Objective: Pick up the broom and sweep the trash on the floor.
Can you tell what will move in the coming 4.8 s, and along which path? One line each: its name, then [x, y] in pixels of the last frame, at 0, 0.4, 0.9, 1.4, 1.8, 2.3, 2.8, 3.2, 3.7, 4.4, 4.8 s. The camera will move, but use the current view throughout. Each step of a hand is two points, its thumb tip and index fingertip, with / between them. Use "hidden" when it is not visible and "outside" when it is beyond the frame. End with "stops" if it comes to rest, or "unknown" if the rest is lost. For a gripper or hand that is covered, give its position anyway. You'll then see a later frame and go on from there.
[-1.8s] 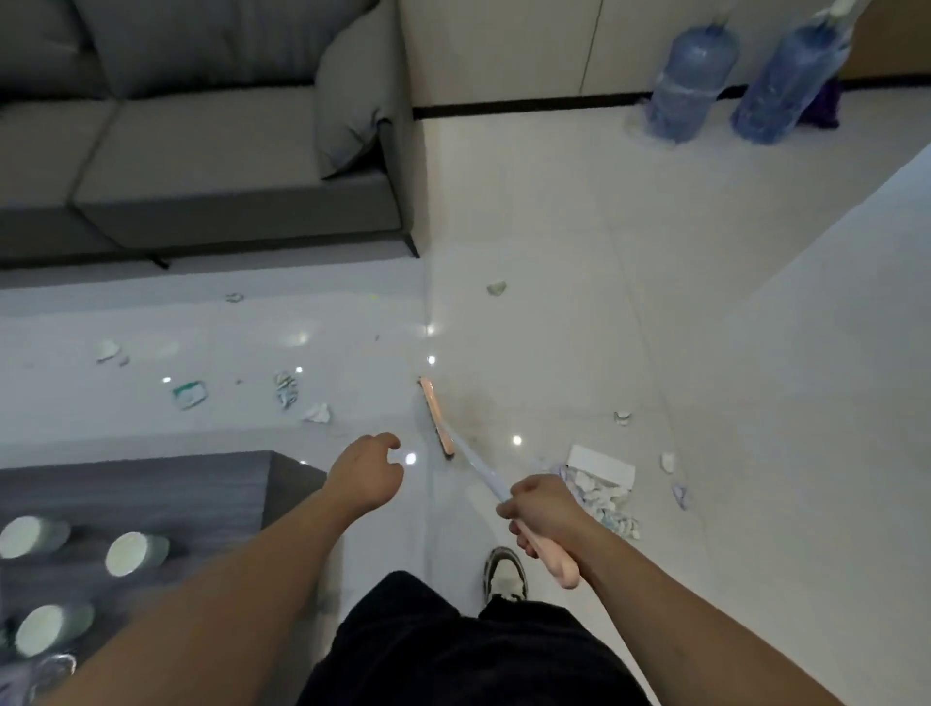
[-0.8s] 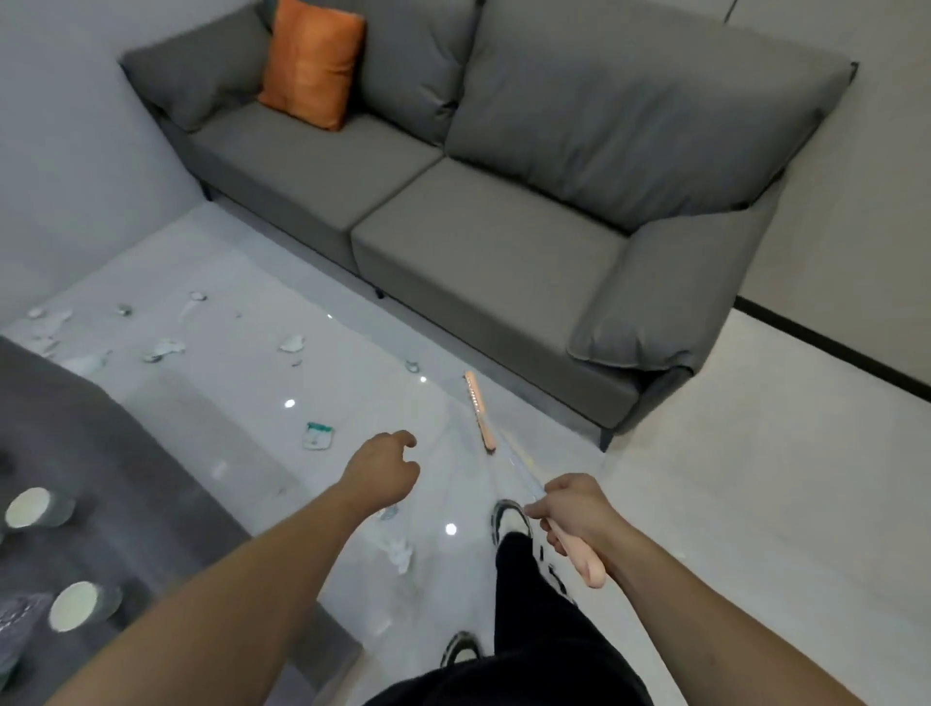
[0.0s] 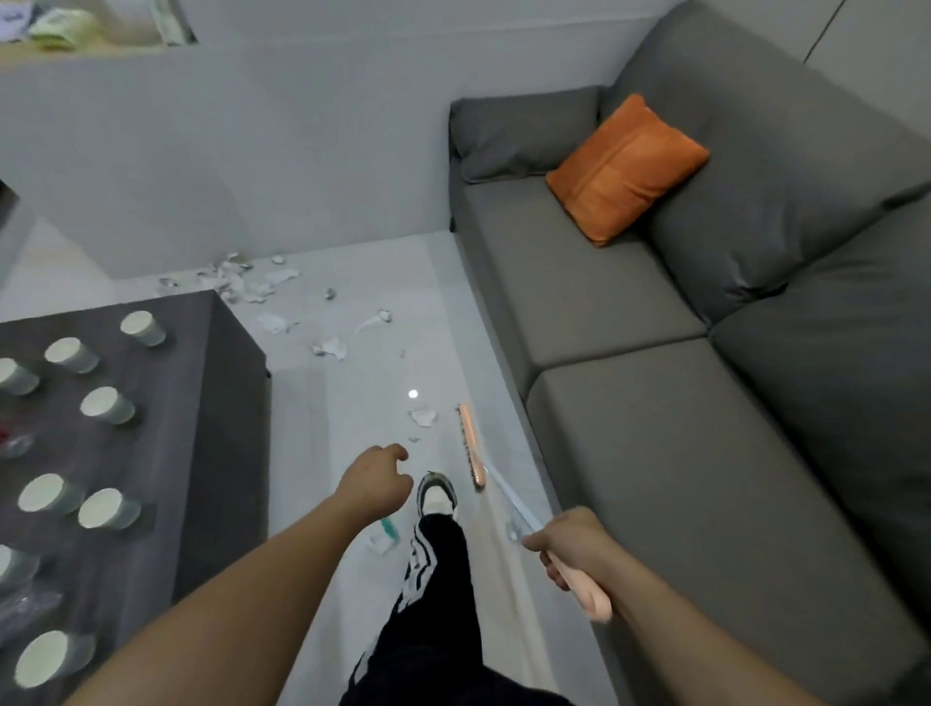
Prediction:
peach broom with white pole: [509, 492] [459, 295] [425, 186] [413, 126] [372, 138] [303, 114] [276, 118] [288, 128] [239, 116] [96, 154] [154, 163]
left hand: [403, 474]/[403, 451] [367, 306]/[367, 298] [345, 214]/[341, 215] [338, 151]/[334, 154] [311, 147]/[308, 152] [274, 149]/[269, 156] [275, 152]/[267, 163] [287, 143]/[277, 155] [246, 144]/[235, 156] [166, 158]/[160, 171] [184, 168]/[180, 181]
right hand: [527, 549]/[543, 548] [478, 327]/[485, 323] [441, 205]/[443, 205] [422, 135]/[425, 139] [380, 145]/[382, 147] [328, 119]/[328, 117] [292, 119]/[295, 124] [307, 123]/[310, 126] [266, 112]/[264, 107] [128, 153]/[126, 149] [182, 142]/[185, 148]

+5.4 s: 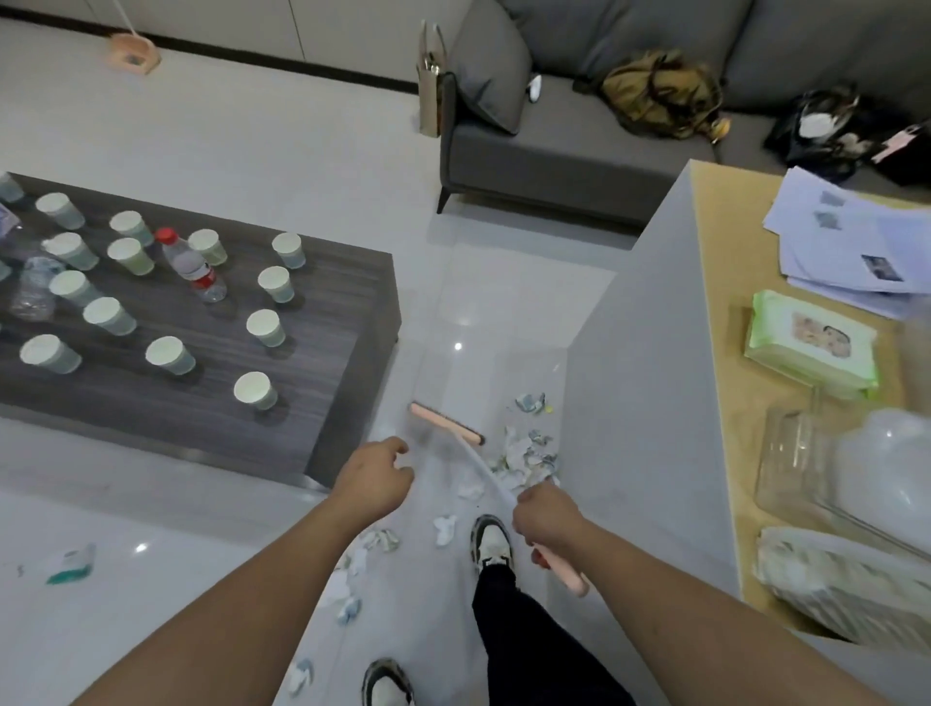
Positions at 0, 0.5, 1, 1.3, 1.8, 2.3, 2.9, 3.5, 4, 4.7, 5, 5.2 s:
peach broom with white pole: [483, 469] [561, 292] [563, 323] [560, 397] [491, 577] [522, 556] [477, 660] outside outside [339, 675] outside outside
heap of crumpled paper scraps: [524, 459] [524, 459] [524, 459] [526, 458] [473, 541] [428, 624] [420, 656] [373, 689] outside [243, 705] outside outside
left hand: [407, 465]/[404, 444] [470, 354]/[464, 341] [471, 374]/[464, 364] [457, 414]/[453, 399] [378, 565]/[378, 538] [387, 612]/[386, 579] [369, 636]/[371, 602] outside/[319, 686] outside outside outside outside
right hand: [529, 524]/[527, 522] [559, 330]/[561, 333] [582, 358]/[584, 356] [584, 436]/[586, 437] [509, 638]/[510, 648] [553, 609]/[549, 619] outside outside outside outside outside outside

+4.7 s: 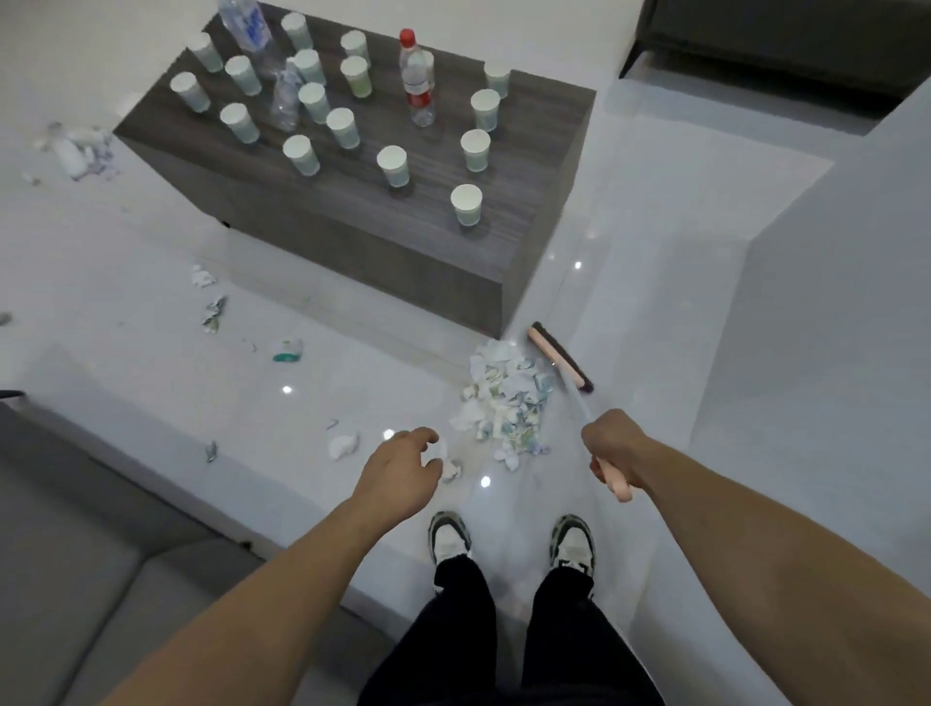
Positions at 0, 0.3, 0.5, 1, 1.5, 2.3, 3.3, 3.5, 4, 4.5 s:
peach broom with white pole: [577, 399] [479, 430] [443, 435] [542, 486] [473, 499] [296, 587] [345, 444] [305, 412] [279, 331] [193, 283]
heap of crumpled paper scraps: [503, 397] [448, 422] [408, 431] [418, 451] [395, 457] [308, 480] [237, 403] [240, 374] [293, 362] [293, 362]
left hand: [435, 455]/[434, 432] [394, 454]/[392, 433] [380, 438]/[382, 419] [395, 454]/[396, 434] [385, 512]/[384, 486] [234, 591]/[233, 561] [206, 475]/[214, 455] [215, 447]/[221, 430] [225, 363]/[228, 350] [144, 346]/[149, 341]
right hand: [599, 444]/[593, 450] [493, 483]/[491, 485] [478, 483]/[471, 489] [534, 528]/[529, 540] [502, 550]/[498, 554] [313, 617]/[301, 623] [344, 472]/[330, 476] [313, 444]/[299, 441] [294, 364]/[279, 362] [208, 307]/[193, 305]

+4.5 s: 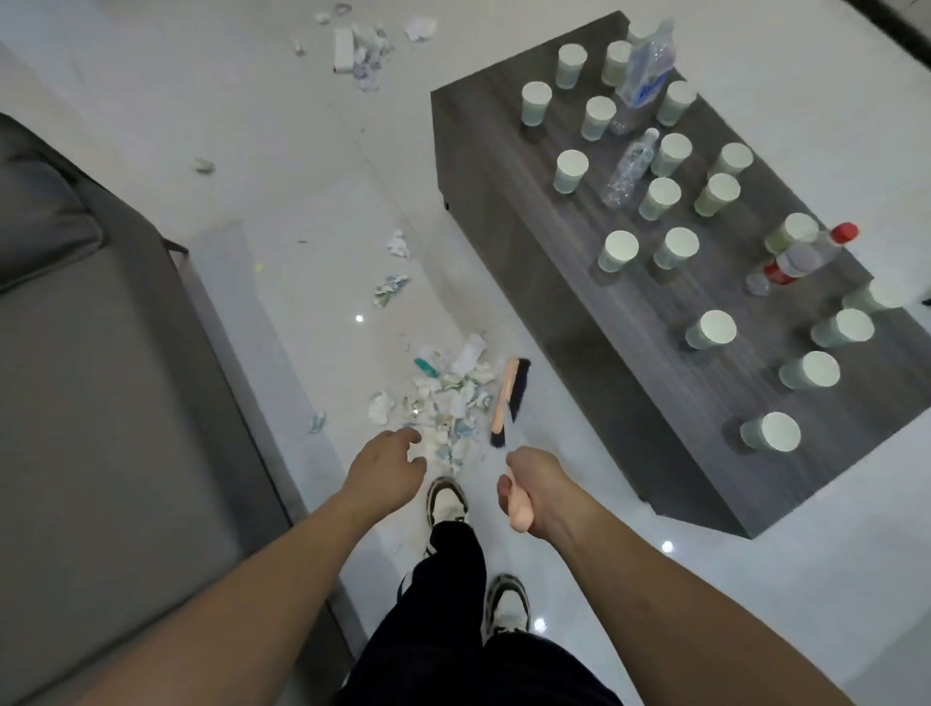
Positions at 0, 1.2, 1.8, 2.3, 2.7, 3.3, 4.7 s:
peach broom with white pole: [514, 429] [404, 464] [498, 522] [487, 392] [457, 350] [383, 310] [222, 200]
heap of crumpled paper scraps: [448, 400] [448, 400] [448, 400] [413, 361] [396, 340] [340, 238] [325, 240]
left hand: [418, 451]/[415, 432] [371, 529]/[346, 532] [460, 629]/[438, 630] [427, 519]/[405, 518] [386, 479]/[365, 480] [336, 424]/[318, 421] [153, 281]/[143, 285]
right hand: [513, 465]/[505, 461] [443, 440]/[446, 440] [534, 482]/[540, 481] [532, 368]/[538, 368] [492, 339]/[500, 336] [421, 314]/[429, 307] [255, 188]/[266, 194]

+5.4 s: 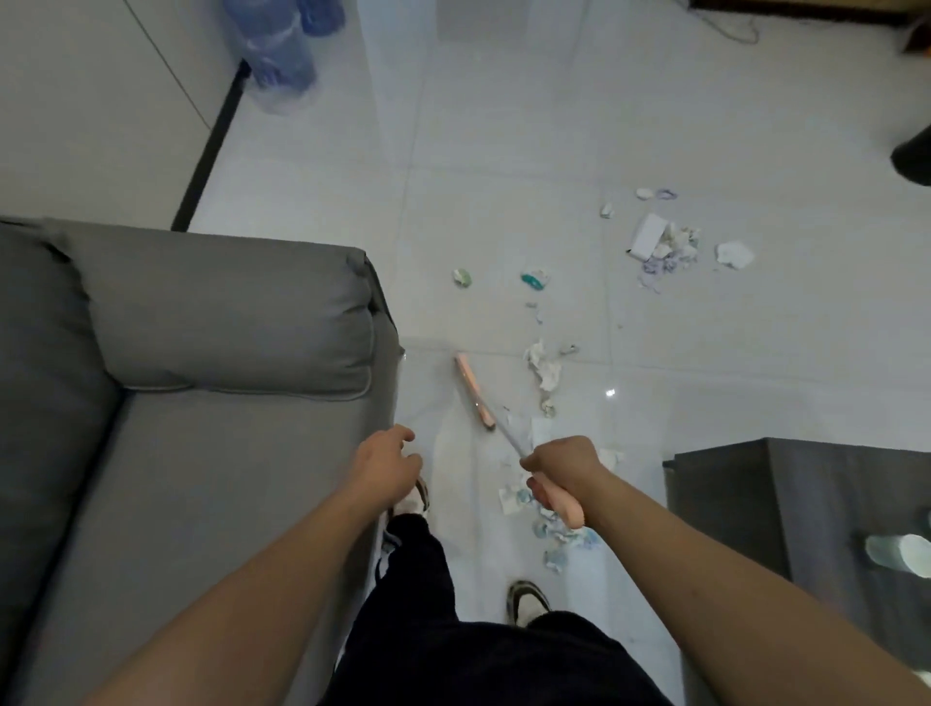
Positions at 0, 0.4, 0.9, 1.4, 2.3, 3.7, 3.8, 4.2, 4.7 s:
peach broom with white pole: [506, 432] [499, 375] [563, 427] [622, 645] [597, 295] [645, 250] [643, 227] [638, 152] [570, 148]
heap of crumpled paper scraps: [553, 502] [553, 502] [553, 502] [553, 502] [572, 306] [576, 290] [572, 279] [570, 241] [615, 243]
left hand: [414, 456]/[407, 436] [372, 381]/[373, 364] [490, 393]/[495, 378] [570, 482]/[583, 470] [570, 275]/[579, 276] [571, 218]/[571, 215] [560, 206]/[559, 203] [547, 181]/[543, 180] [528, 209]/[511, 208]
right hand: [527, 470]/[534, 466] [517, 407]/[521, 413] [545, 487]/[554, 484] [566, 637]/[576, 641] [568, 310]/[567, 309] [631, 265]/[637, 260] [633, 246]/[641, 241] [623, 178]/[626, 171] [590, 169]/[593, 170]

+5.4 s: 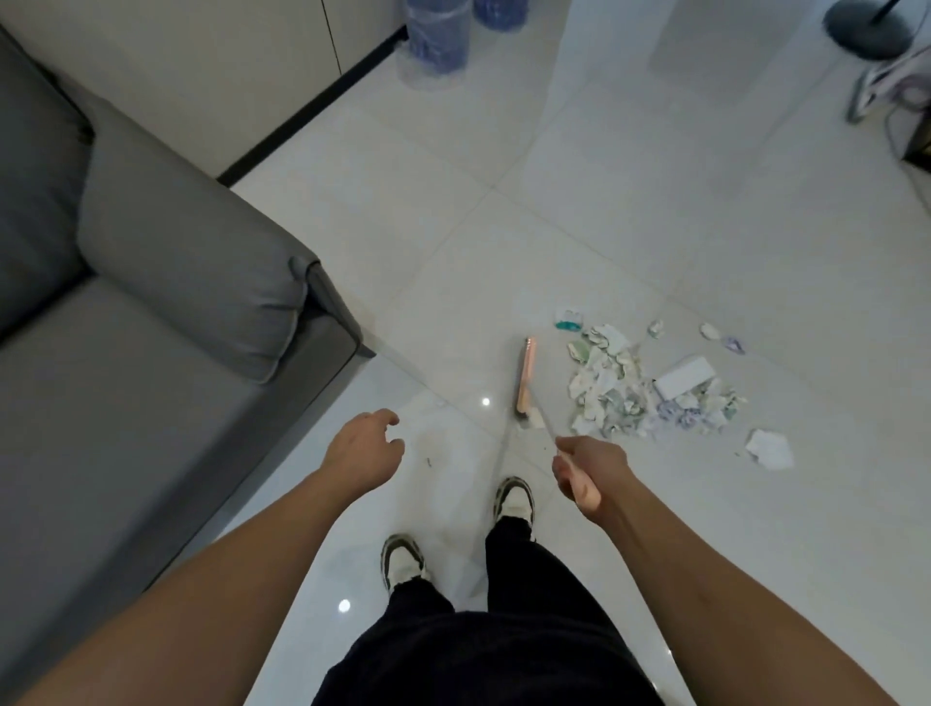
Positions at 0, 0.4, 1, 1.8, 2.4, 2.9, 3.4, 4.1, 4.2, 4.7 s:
peach broom with white pole: [545, 416] [443, 450] [689, 449] [678, 281] [746, 211] [864, 200] [911, 217] outside outside outside
heap of crumpled paper scraps: [611, 383] [611, 383] [652, 376] [667, 357] [674, 389] stops
teal and white wrapper: [569, 322] [569, 322] [569, 322] [621, 337] [672, 365] stops
flat white box with paper scraps: [687, 381] [687, 381] [687, 381] [687, 381] [687, 381] [687, 381] [765, 338] [760, 353] stops
left hand: [396, 435]/[393, 415] [362, 444]/[362, 421] [548, 381]/[547, 365] [592, 227]/[592, 220] [686, 186]/[688, 187] [801, 135]/[802, 136] [878, 168]/[879, 178] outside outside outside
right hand: [554, 445]/[558, 447] [475, 473]/[473, 481] [686, 492]/[694, 491] [682, 303]/[680, 309] [748, 230]/[746, 238] [851, 208]/[855, 209] [894, 235]/[898, 227] outside outside [905, 303]/[929, 301]

